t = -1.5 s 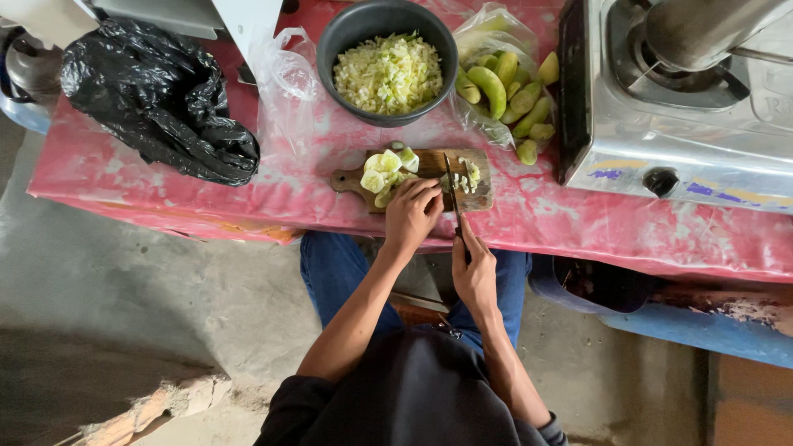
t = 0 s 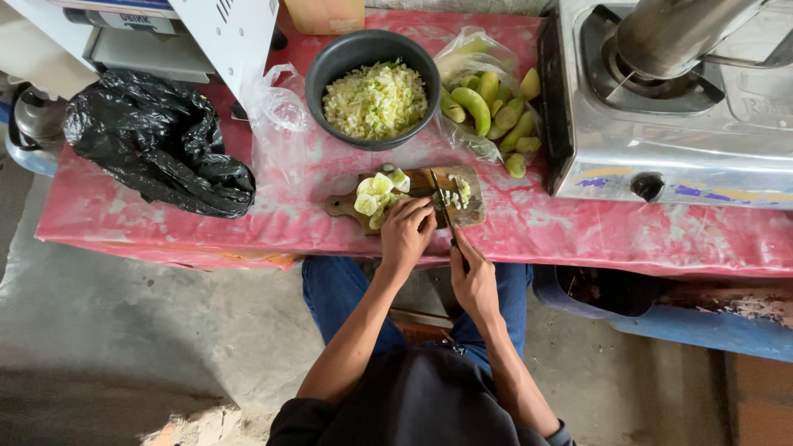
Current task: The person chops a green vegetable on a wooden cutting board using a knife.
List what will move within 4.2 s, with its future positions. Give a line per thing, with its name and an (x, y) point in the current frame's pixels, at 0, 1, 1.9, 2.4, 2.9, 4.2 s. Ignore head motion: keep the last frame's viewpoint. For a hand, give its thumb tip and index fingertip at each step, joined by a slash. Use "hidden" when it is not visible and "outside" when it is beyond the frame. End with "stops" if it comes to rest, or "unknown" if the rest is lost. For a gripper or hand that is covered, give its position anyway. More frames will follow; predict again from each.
right hand: (455, 250)/(456, 225) (462, 247)/(466, 225) (470, 253)/(474, 232) (463, 248)/(464, 225) (460, 254)/(462, 232) (459, 253)/(463, 234)

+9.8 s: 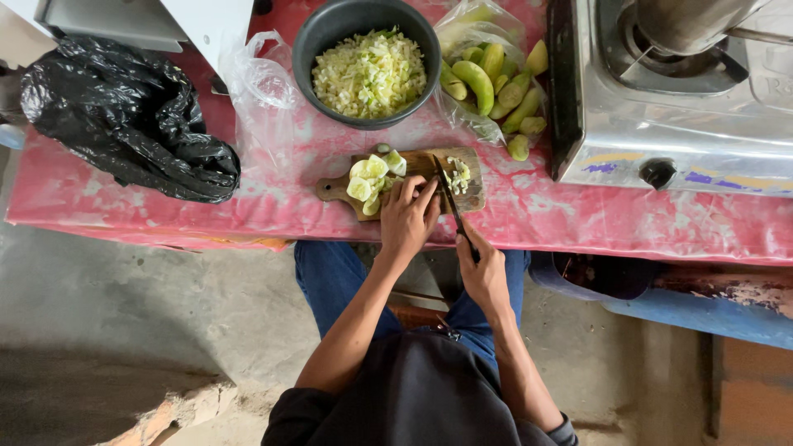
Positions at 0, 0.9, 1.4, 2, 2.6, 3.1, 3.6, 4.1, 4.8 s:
black-handled kitchen knife: (454, 208) (451, 210) (457, 210) (458, 209) (460, 207) (455, 207) (452, 208) (430, 225) (431, 212)
left hand: (435, 200)/(436, 181) (434, 199)/(434, 183) (434, 205)/(431, 192) (407, 178)/(398, 151) (401, 174)/(399, 144) (399, 172)/(408, 150) (401, 164)/(403, 148) (391, 147)/(382, 136) (400, 163)/(392, 159)
right hand: (460, 238)/(465, 220) (458, 240)/(462, 221) (464, 241)/(469, 219) (463, 239)/(467, 221) (465, 239)/(467, 220) (462, 240)/(463, 220) (459, 242)/(461, 222) (447, 261)/(445, 233) (439, 247)/(440, 220)

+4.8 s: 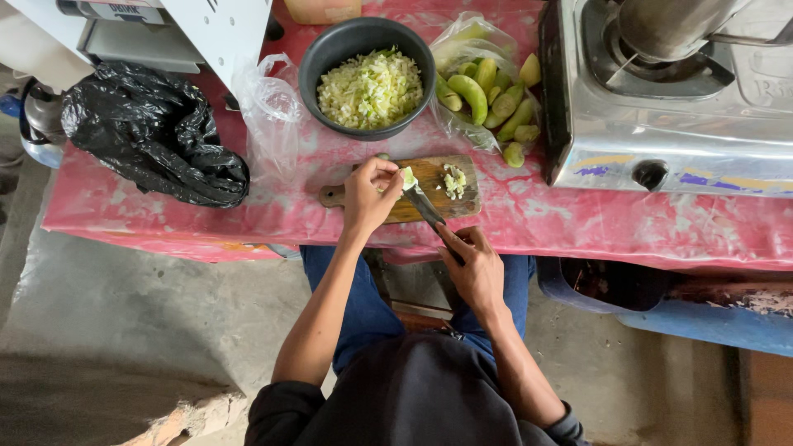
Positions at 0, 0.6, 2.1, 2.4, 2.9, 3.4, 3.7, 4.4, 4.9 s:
black-handled kitchen knife: (431, 217) (438, 221) (424, 205) (425, 210) (432, 205) (444, 208) (424, 232) (462, 215) (457, 224)
green vegetable slices: (406, 178) (408, 181) (402, 180) (390, 174) (400, 185) (404, 202) (404, 202) (432, 200) (436, 197)
left hand: (401, 172)/(394, 169) (398, 180)/(393, 177) (395, 186)/(389, 183) (381, 177)/(375, 173) (393, 188)/(388, 184) (376, 184)/(370, 181) (382, 187)/(375, 185) (430, 207)/(430, 204) (433, 209)/(433, 201)
right hand: (440, 251)/(440, 224) (446, 254)/(447, 229) (439, 238)/(435, 217) (438, 242)/(434, 220) (443, 239)/(449, 218) (447, 241)/(459, 224) (425, 256)/(432, 245) (470, 241)/(468, 232) (467, 254)/(468, 234)

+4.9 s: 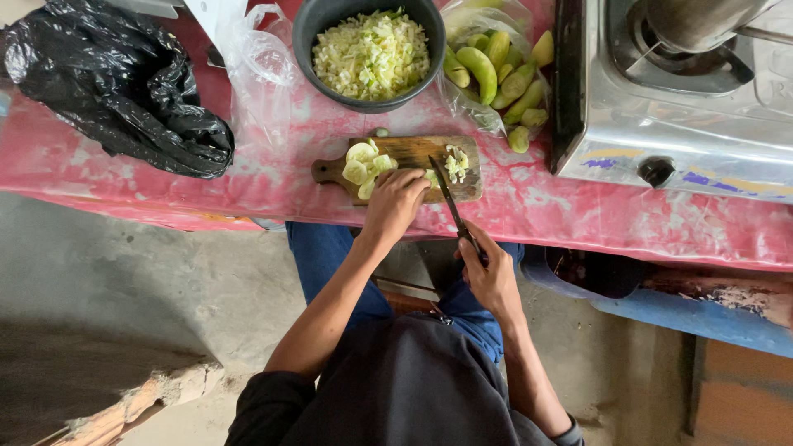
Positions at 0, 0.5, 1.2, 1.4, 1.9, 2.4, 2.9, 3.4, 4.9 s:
black-handled kitchen knife: (452, 209) (454, 209) (457, 189) (451, 199) (445, 189) stops
right hand: (462, 243)/(463, 220) (460, 240)/(465, 218) (464, 223)/(470, 200) (461, 232)/(464, 210) (453, 217)/(456, 196) (455, 228)/(459, 208) (454, 217)/(457, 193) (451, 221)/(454, 200) (453, 218)/(459, 193)

